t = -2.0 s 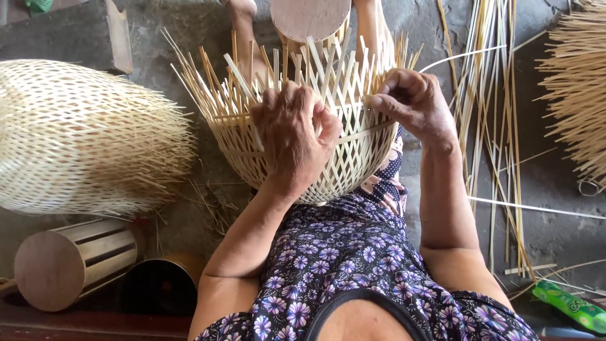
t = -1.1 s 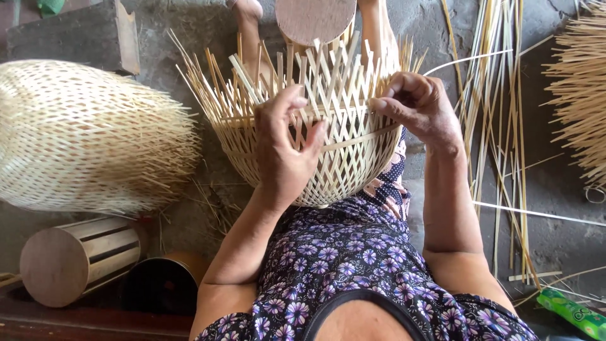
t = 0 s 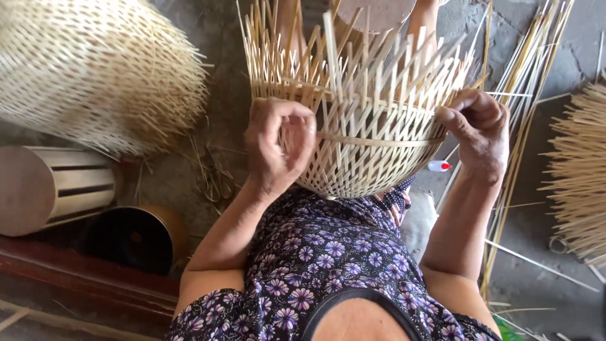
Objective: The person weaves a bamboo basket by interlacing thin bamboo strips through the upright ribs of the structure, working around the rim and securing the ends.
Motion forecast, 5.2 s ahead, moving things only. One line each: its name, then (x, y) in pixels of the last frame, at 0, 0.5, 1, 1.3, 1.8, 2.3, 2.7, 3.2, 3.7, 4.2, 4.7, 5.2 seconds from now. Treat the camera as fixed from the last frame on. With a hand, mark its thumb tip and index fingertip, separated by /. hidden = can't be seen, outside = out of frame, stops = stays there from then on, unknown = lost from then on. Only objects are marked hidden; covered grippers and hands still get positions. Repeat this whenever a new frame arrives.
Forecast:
unfinished woven bamboo basket: (352, 114) (349, 111) (349, 110) (347, 112) (349, 111) (350, 124) (361, 120) (350, 124) (346, 135) (349, 134) (359, 139) (372, 147)
long thin bamboo weaving strip: (488, 94) (481, 95) (485, 96) (486, 95) (492, 98) (489, 96) (504, 96) (508, 128) (473, 144) (516, 139) (494, 132) (537, 181)
left hand: (307, 116)/(301, 114) (322, 121)/(311, 125) (324, 121)/(314, 123) (333, 126)/(322, 127) (327, 124)/(322, 124) (370, 130)/(367, 104) (372, 125)/(366, 102) (364, 141)/(352, 104) (273, 117)/(275, 105) (262, 126)/(278, 118) (320, 142)/(308, 125) (380, 151)/(383, 134)
right hand: (442, 114)/(451, 114) (446, 111)/(454, 114) (443, 109)/(453, 112) (440, 112)/(449, 114) (441, 109)/(448, 111) (439, 118)/(440, 123) (441, 119)/(441, 125) (466, 127)/(451, 114) (451, 132)/(437, 117) (486, 120)/(478, 94) (498, 117)/(496, 88) (459, 135)/(476, 121)

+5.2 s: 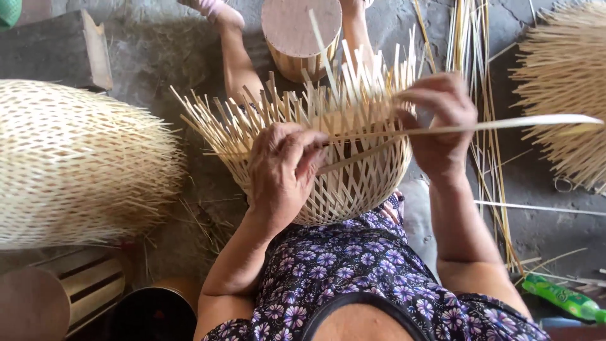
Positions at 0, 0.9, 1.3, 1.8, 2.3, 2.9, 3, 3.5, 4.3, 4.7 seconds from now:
unfinished woven bamboo basket: (317, 147) (315, 147) (311, 148) (311, 148) (305, 147) (305, 149) (305, 148) (313, 146) stops
long thin bamboo weaving strip: (464, 128) (459, 139) (450, 164) (452, 157) (442, 77) (399, 106) (393, 104) (423, 107) (458, 107) (453, 108)
left hand: (325, 147)/(317, 133) (326, 142)/(317, 134) (328, 141)/(316, 134) (329, 142)/(314, 138) (317, 137)/(309, 126) (306, 125)/(295, 123) (303, 123)/(286, 115) (319, 133)/(315, 112) (320, 135)/(320, 124) (325, 136)/(322, 126)
right hand: (389, 110)/(399, 93) (336, 120)/(345, 109) (325, 130)/(335, 114) (317, 135)/(326, 120) (323, 132)/(326, 129) (345, 120)/(354, 120) (345, 119)/(355, 117) (393, 117)/(402, 119) (337, 121)/(341, 105) (332, 119)/(342, 110)

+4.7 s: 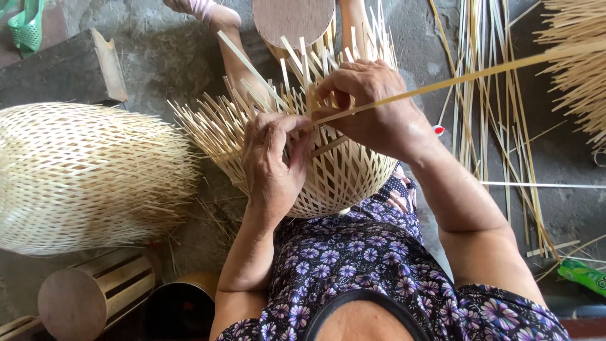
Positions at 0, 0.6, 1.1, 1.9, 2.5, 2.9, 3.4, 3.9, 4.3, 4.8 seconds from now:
long thin bamboo weaving strip: (445, 83) (447, 102) (450, 100) (444, 94) (439, 94) (436, 85) (445, 84) (448, 74) (445, 123) (436, 102)
left hand: (310, 130)/(302, 121) (314, 129)/(308, 117) (314, 129)/(309, 122) (319, 124)/(310, 109) (323, 123)/(313, 108) (323, 123)/(310, 120) (319, 124)/(308, 113) (314, 136)/(300, 110) (315, 128)/(303, 120) (311, 120)/(297, 121)
right hand: (316, 111)/(325, 101) (334, 114)/(333, 101) (329, 125)/(331, 111) (341, 110)/(339, 106) (352, 118)/(349, 80) (337, 101)/(339, 94) (336, 76)/(342, 75) (321, 109)/(322, 98) (310, 123)/(323, 101) (327, 109)/(336, 104)

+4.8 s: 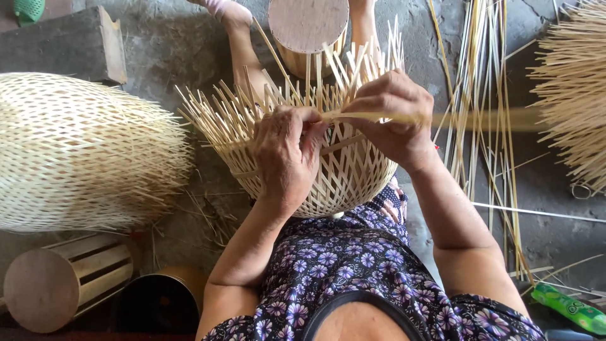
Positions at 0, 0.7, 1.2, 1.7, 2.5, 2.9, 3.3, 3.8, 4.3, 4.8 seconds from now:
long thin bamboo weaving strip: (450, 119) (422, 80) (407, 87) (398, 91) (404, 86) (409, 85) (414, 83) (418, 80) (405, 83) (408, 81)
left hand: (325, 121)/(312, 121) (324, 116)/(316, 115) (287, 111)/(282, 99) (300, 206)/(291, 206) (335, 161)/(327, 172) (336, 155)/(325, 166) (336, 152)/(323, 163) (341, 125)/(332, 135) (274, 106)/(269, 102) (281, 102)/(268, 92)
right hand: (343, 113)/(352, 109) (350, 108)/(357, 105) (354, 107)/(358, 108) (353, 105)/(358, 109) (350, 107)/(360, 107) (350, 108)/(358, 106) (349, 107)/(359, 107) (352, 105)/(358, 106) (352, 107)/(362, 106) (358, 105)/(366, 103)

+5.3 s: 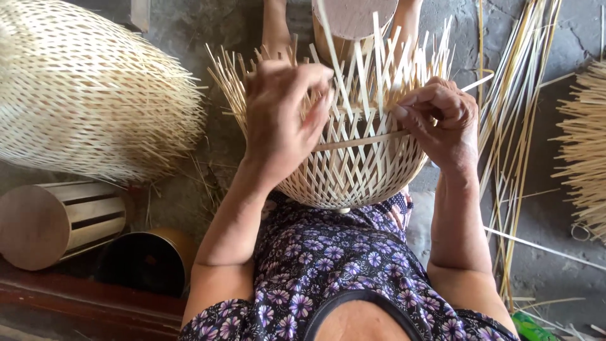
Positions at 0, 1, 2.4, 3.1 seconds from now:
unfinished woven bamboo basket: (336, 127) (336, 128) (350, 127) (342, 124)
long thin bamboo weaving strip: (450, 95) (453, 100) (446, 111) (461, 107)
left hand: (329, 90)/(322, 82) (372, 79)/(370, 54) (364, 102)/(373, 99) (361, 100)/(365, 98)
right hand: (396, 110)/(405, 109) (396, 111)/(406, 114) (404, 111)/(409, 110) (375, 147)/(382, 142)

